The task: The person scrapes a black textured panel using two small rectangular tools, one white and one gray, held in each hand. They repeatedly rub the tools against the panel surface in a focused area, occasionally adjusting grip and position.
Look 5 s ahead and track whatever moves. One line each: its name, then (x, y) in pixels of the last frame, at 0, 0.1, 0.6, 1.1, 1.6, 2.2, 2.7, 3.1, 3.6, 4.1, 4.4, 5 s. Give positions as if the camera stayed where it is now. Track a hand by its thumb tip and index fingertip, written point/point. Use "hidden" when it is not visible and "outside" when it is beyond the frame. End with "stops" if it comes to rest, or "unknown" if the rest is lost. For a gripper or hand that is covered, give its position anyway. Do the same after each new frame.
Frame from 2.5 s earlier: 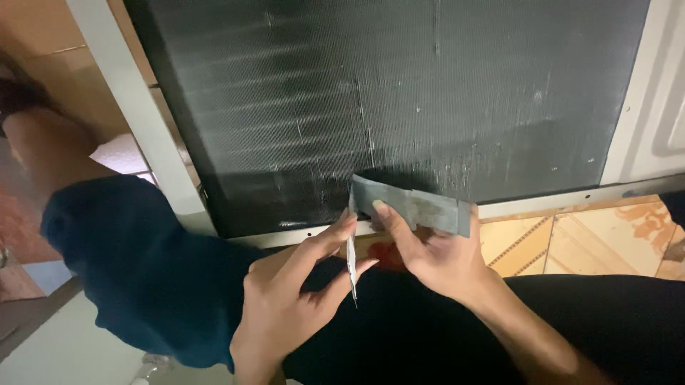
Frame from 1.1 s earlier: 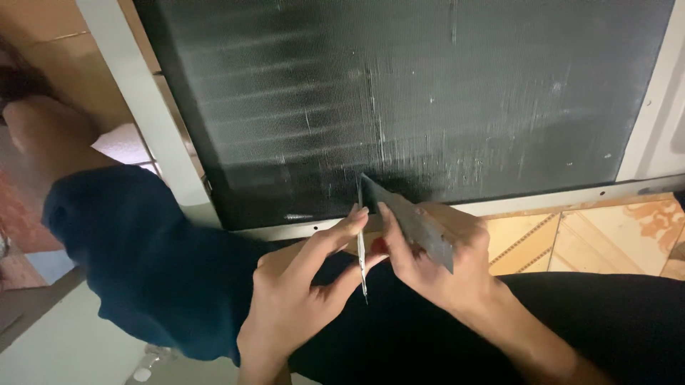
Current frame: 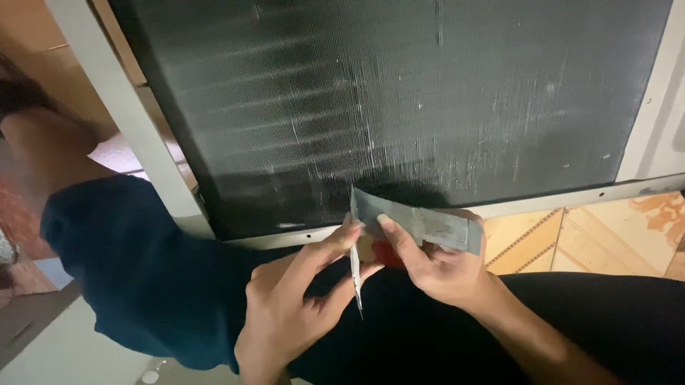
white and gray flat metal scraper: (354, 257) (354, 257) (353, 255) (358, 257) (357, 258) (345, 249) (257, 259) (252, 227) (295, 190) (368, 181) (337, 157) (352, 153)
gray flat metal scraper: (415, 221) (415, 222) (437, 218) (418, 221) (413, 222) (503, 190) (587, 226) (604, 193) (626, 151) (595, 134) (588, 131) (564, 125)
left hand: (359, 273)/(347, 236) (359, 276)/(347, 235) (363, 274)/(343, 237) (362, 275)/(348, 233) (361, 272)/(347, 236) (360, 272)/(332, 234) (241, 287)/(208, 277) (251, 264)/(219, 252) (256, 185)/(279, 142) (337, 172)/(357, 134) (327, 151)/(346, 117) (349, 138)/(358, 115)
right hand: (388, 224)/(392, 232) (389, 226)/(396, 239) (404, 220)/(409, 232) (391, 220)/(401, 231) (388, 222)/(398, 241) (466, 196)/(485, 178) (547, 234)/(587, 185) unknown

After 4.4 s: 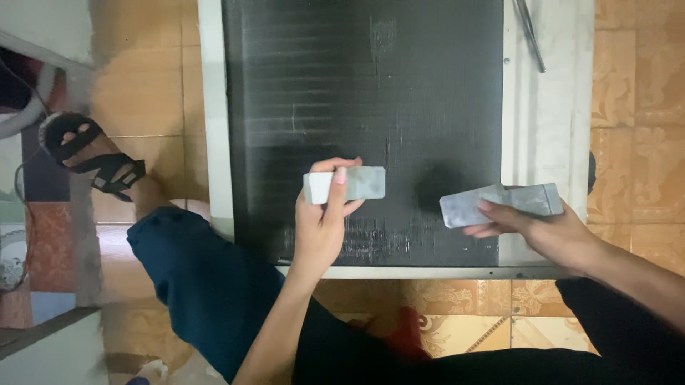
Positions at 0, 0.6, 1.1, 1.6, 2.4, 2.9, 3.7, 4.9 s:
white and gray flat metal scraper: (347, 184) (355, 186) (355, 190) (362, 195) (367, 198) stops
gray flat metal scraper: (501, 204) (461, 177) (440, 190) (436, 193) (416, 200) (413, 213) (415, 211) (420, 198)
left hand: (342, 176)/(354, 165) (354, 176)/(361, 167) (356, 181)/(363, 176) (366, 188)/(371, 183) (373, 190)/(377, 179) stops
right hand: (486, 210)/(476, 208) (438, 166)/(423, 171) (420, 185)/(415, 181) (420, 190)/(411, 190) (406, 195)/(405, 212) (402, 198)/(396, 204) (403, 199)/(395, 194) (400, 194)/(413, 216)

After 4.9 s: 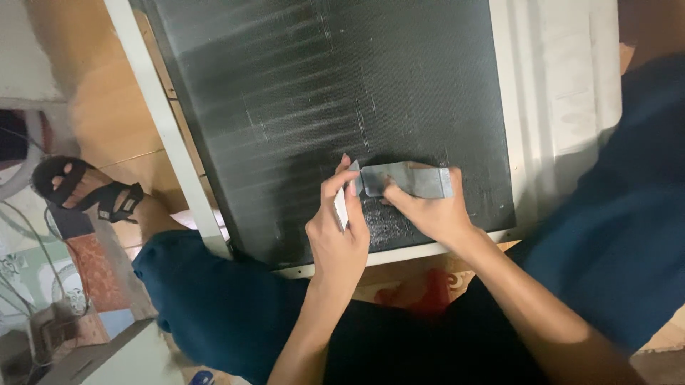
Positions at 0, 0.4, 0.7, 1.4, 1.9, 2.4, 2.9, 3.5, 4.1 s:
white and gray flat metal scraper: (347, 196) (345, 196) (343, 197) (348, 198) (349, 201) (331, 202) (323, 194) (337, 197) (341, 197)
gray flat metal scraper: (406, 181) (403, 182) (398, 184) (402, 181) (408, 182) (438, 168) (417, 180) stops
left hand: (351, 185)/(356, 171) (350, 186)/(355, 171) (349, 184)/(354, 169) (350, 184)/(358, 170) (353, 187)/(360, 174) (332, 190)/(339, 172) (325, 184)/(331, 170) (339, 187)/(344, 173) (345, 188)/(348, 174)
right hand: (384, 181)/(402, 202) (382, 180)/(403, 201) (383, 180)/(400, 207) (385, 183)/(386, 204) (385, 181)/(384, 200) (412, 159)/(406, 173) (384, 182)/(390, 197) (382, 185)/(394, 190) (384, 183)/(390, 186)

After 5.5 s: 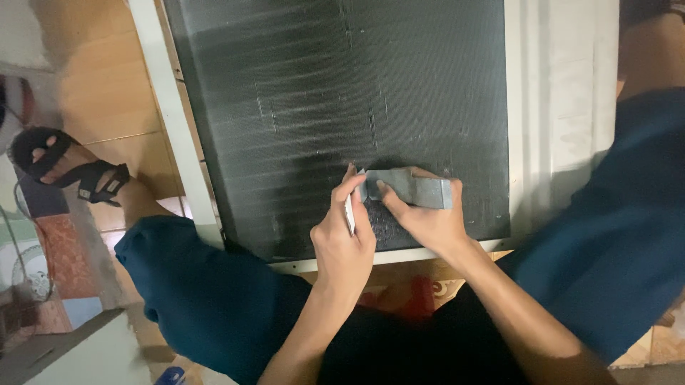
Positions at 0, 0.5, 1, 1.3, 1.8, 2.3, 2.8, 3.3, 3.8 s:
white and gray flat metal scraper: (352, 203) (351, 204) (350, 203) (351, 206) (359, 205) (352, 203) (310, 194) (327, 193) (336, 193)
left hand: (357, 193)/(365, 174) (356, 192)/(363, 174) (357, 191)/(364, 172) (356, 190)/(365, 173) (364, 190)/(372, 173) (355, 191)/(361, 171) (309, 183)/(316, 163) (327, 185)/(335, 166) (340, 183)/(346, 164)
right hand: (385, 186)/(396, 200) (383, 185)/(394, 203) (387, 187)/(390, 204) (388, 187)/(389, 202) (398, 180)/(404, 196) (395, 179)/(401, 195) (389, 187)/(397, 199) (383, 187)/(395, 200) (384, 190)/(392, 204)

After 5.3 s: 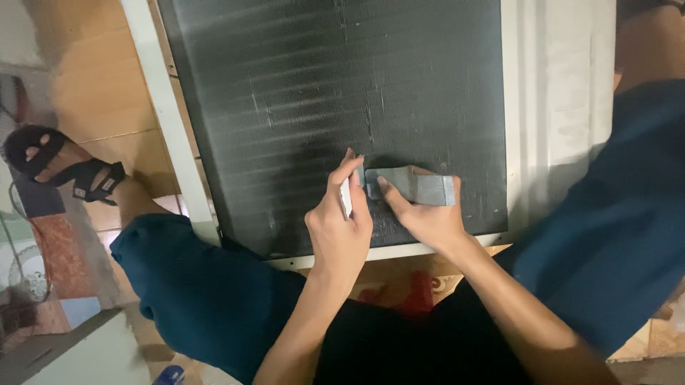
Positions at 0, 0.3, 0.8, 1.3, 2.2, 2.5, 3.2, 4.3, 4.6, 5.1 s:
white and gray flat metal scraper: (350, 190) (354, 192) (357, 193) (364, 197) (407, 193) (408, 193) (412, 197) (420, 198) stops
gray flat metal scraper: (410, 186) (407, 186) (408, 184) (543, 145) (502, 198) (495, 191) (485, 193) stops
left hand: (355, 177)/(362, 160) (358, 176)/(366, 160) (363, 177)/(371, 158) (372, 190)/(376, 170) (428, 202)/(416, 166) (428, 205)/(417, 165) (425, 207)/(420, 168) (436, 202)/(433, 164) stops
right hand: (390, 182)/(395, 200) (387, 180)/(393, 197) (389, 182)/(392, 194) (509, 132)/(540, 106) (469, 192)/(483, 191) (465, 184)/(473, 191) (456, 185)/(459, 198) (447, 182)/(460, 200) (448, 184)/(462, 207) (451, 182)/(462, 208)

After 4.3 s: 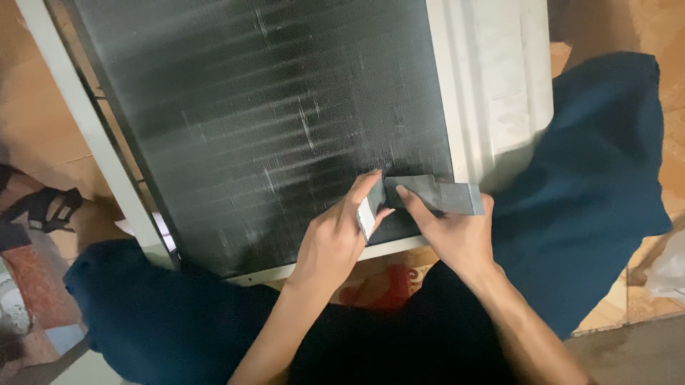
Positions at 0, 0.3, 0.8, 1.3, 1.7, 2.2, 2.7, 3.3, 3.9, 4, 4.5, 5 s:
gray flat metal scraper: (432, 195) (432, 195) (432, 197) (431, 197) (424, 197) (424, 197) (427, 198) (461, 179) (433, 190) (435, 189) (432, 190) (433, 178)
right hand: (397, 188)/(413, 205) (398, 190)/(415, 212) (400, 188)/(415, 214) (402, 186)/(414, 213) (400, 184)/(409, 211) (397, 187)/(404, 211) (401, 188)/(406, 216) (428, 172)/(429, 167) (407, 185)/(408, 183) (408, 185)/(410, 182) (403, 186)/(404, 188) (400, 169)/(403, 173)

